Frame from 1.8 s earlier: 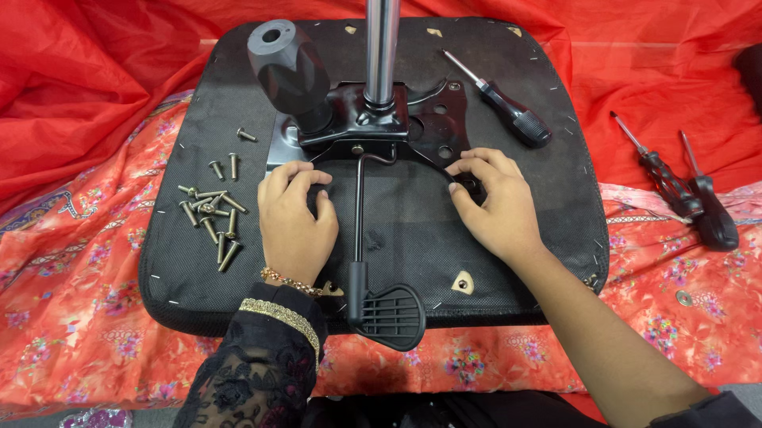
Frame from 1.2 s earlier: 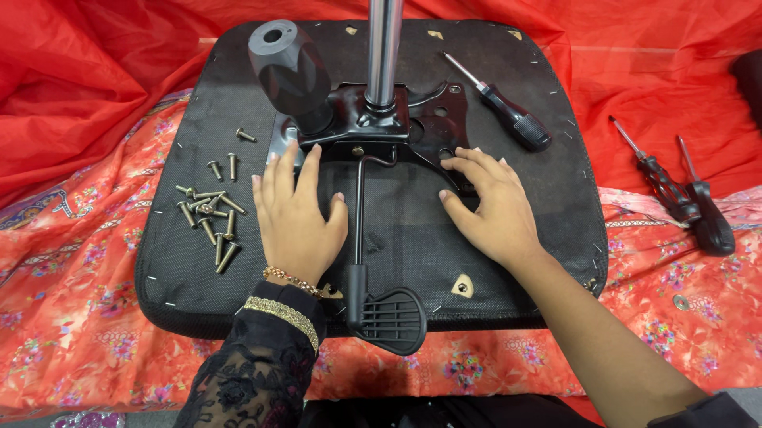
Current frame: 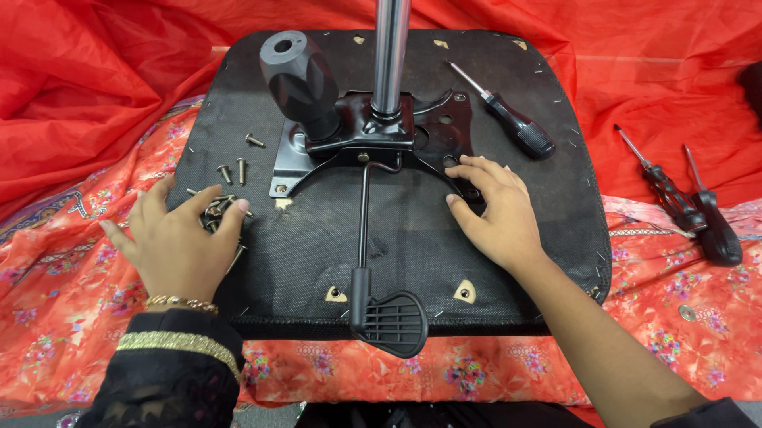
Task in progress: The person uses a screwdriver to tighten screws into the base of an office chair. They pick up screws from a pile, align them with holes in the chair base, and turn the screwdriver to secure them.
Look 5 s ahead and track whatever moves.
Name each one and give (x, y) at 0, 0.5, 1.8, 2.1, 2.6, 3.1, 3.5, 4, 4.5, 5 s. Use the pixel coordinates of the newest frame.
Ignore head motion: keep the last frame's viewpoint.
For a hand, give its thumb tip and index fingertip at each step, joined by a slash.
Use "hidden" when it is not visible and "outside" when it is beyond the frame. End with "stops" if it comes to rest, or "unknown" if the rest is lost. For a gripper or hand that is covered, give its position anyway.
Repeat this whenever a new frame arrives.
black-handled screwdriver: (506, 115) (506, 115) (506, 115) (506, 115) (534, 109) (549, 122) (441, 158) (399, 175) (378, 183) (336, 194)
metal screw: (242, 208) (245, 203) (334, 293) stops
left hand: (243, 210)/(217, 197) (257, 202)/(247, 192) (336, 295)/(333, 286) (337, 302)/(330, 290) (338, 304)/(339, 286) stops
right hand: (451, 199)/(451, 172) (452, 200)/(453, 172) (489, 178)/(496, 159) (516, 155)/(568, 116) (563, 116)/(564, 116) (658, 100)/(594, 110) (456, 134)/(462, 96) (397, 167)/(404, 107) (370, 186)/(379, 120) (337, 191)/(321, 120)

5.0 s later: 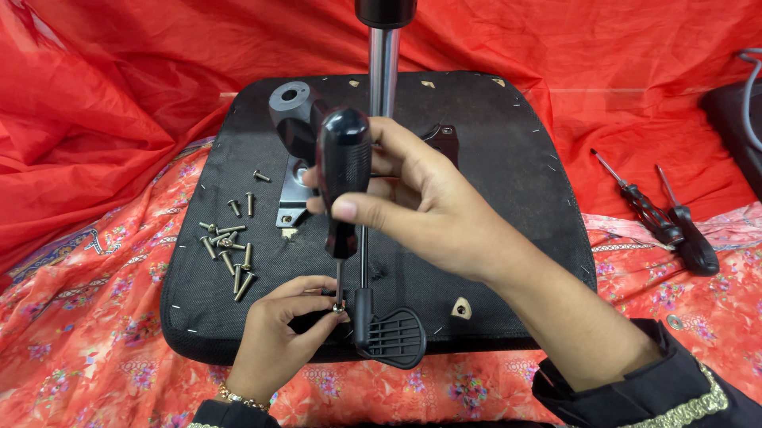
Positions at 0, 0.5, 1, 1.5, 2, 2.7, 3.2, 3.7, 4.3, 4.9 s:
black-handled screwdriver: (343, 212) (334, 207) (336, 206) (337, 201) (344, 187) (372, 193) (379, 191) (376, 195) (344, 199) (338, 200)
left hand: (338, 316)/(342, 302) (347, 314)/(333, 306) (337, 318)/(338, 297) (337, 319)/(343, 302) (338, 315)/(343, 297) (337, 309)/(342, 298) (329, 310)/(337, 300) (341, 332)/(334, 296) (334, 317)/(334, 280) (348, 319)/(339, 305)
right hand: (342, 209)/(327, 149) (304, 223)/(291, 134) (302, 242)/(297, 127) (308, 228)/(310, 121) (318, 207)/(328, 106) (363, 158)/(386, 65) (373, 150)/(396, 60) (369, 163)/(371, 89) (319, 223)/(324, 129) (313, 234)/(327, 92)

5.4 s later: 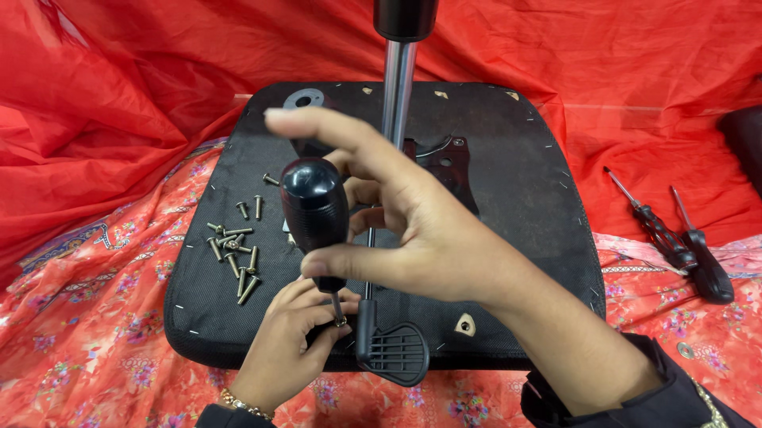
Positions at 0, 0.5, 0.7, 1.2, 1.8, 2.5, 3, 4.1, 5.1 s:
black-handled screwdriver: (323, 238) (322, 226) (328, 239) (333, 231) (333, 232) (321, 231) (321, 238) (304, 252) (318, 239)
left hand: (342, 331)/(354, 312) (341, 327)/(343, 311) (344, 331)/(346, 313) (346, 332)/(343, 313) (348, 330)/(340, 311) (329, 278)/(314, 203) (329, 292)/(316, 217) (344, 290)/(321, 230) (324, 262)/(322, 215)
right hand: (316, 275)/(287, 128) (331, 244)/(292, 131) (311, 278)/(277, 163) (309, 268)/(281, 154) (299, 266)/(272, 169) (269, 262)/(306, 182) (304, 272)/(299, 181) (258, 310)/(274, 209) (303, 278)/(276, 167)

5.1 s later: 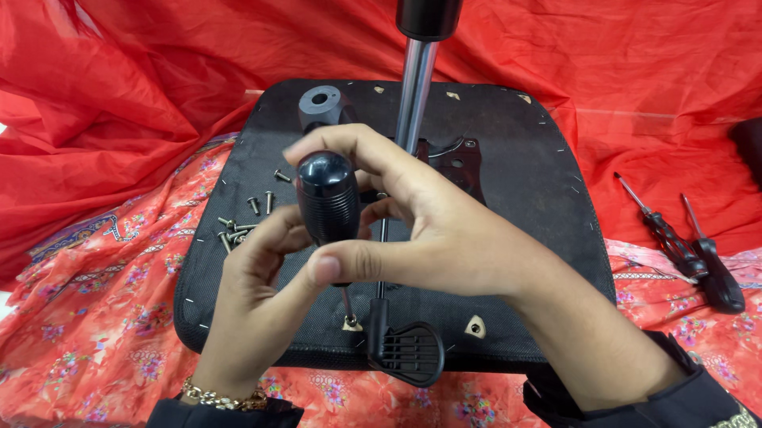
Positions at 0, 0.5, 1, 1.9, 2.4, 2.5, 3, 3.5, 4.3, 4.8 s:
left hand: (340, 259)/(338, 212) (331, 266)/(342, 225) (333, 256)/(327, 211) (330, 256)/(325, 206) (330, 256)/(340, 207) (347, 274)/(336, 199) (344, 275)/(342, 211) (324, 264)/(330, 201) (315, 239)/(332, 205) (346, 268)/(340, 207)
right hand: (326, 273)/(299, 162) (324, 272)/(300, 171) (331, 233)/(323, 172) (337, 230)/(303, 160) (348, 240)/(307, 171) (332, 249)/(316, 172) (333, 251)/(301, 184) (340, 248)/(313, 173) (341, 235)/(314, 154) (331, 273)/(297, 174)

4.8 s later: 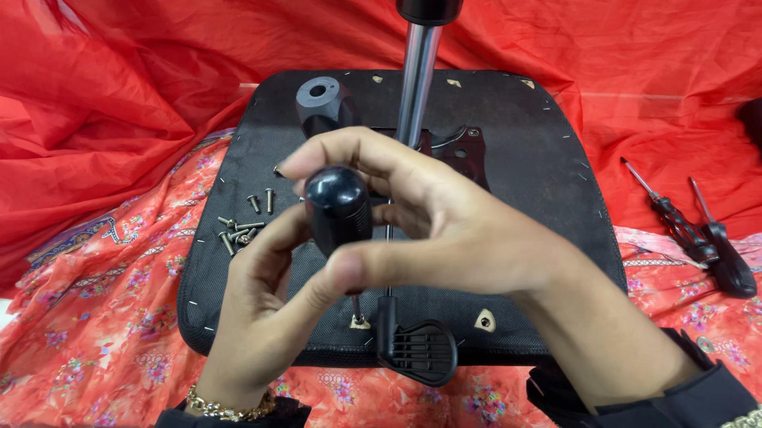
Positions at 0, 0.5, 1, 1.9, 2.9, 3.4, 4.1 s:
black-handled screwdriver: (345, 240) (353, 233) (357, 242) (348, 240) (352, 238) (352, 222) (347, 231)
left hand: (350, 268)/(341, 205) (360, 272)/(353, 207) (345, 249)/(359, 206) (359, 272)/(341, 214) (337, 258)/(341, 200) (357, 258)/(355, 205) (315, 263)/(329, 200)
right hand: (336, 276)/(296, 172) (345, 251)/(309, 149) (343, 230)/(312, 153) (334, 277)/(323, 196) (329, 284)/(301, 191) (305, 261)/(285, 172) (323, 245)/(305, 200)

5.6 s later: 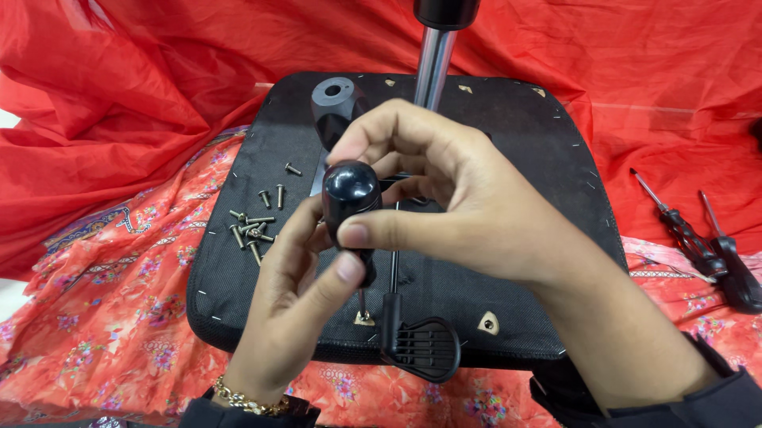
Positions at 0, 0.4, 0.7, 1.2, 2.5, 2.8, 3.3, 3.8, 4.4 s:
black-handled screwdriver: (355, 226) (335, 238) (346, 235) (355, 240) (356, 234) (354, 234) (368, 246) (374, 244) (354, 244)
left hand: (355, 262)/(342, 190) (344, 253)/(330, 184) (335, 248)/(348, 196) (331, 249)/(354, 216) (335, 244)/(359, 202) (316, 225)/(345, 200) (357, 270)/(346, 200) (372, 277)/(371, 228) (336, 256)/(352, 214)
right hand: (340, 237)/(330, 167) (340, 234)/(313, 170) (346, 255)/(328, 180) (346, 276)/(326, 193) (343, 256)/(340, 184) (343, 261)/(323, 175) (360, 276)/(328, 183) (358, 276)/(320, 181) (364, 239)/(315, 176)

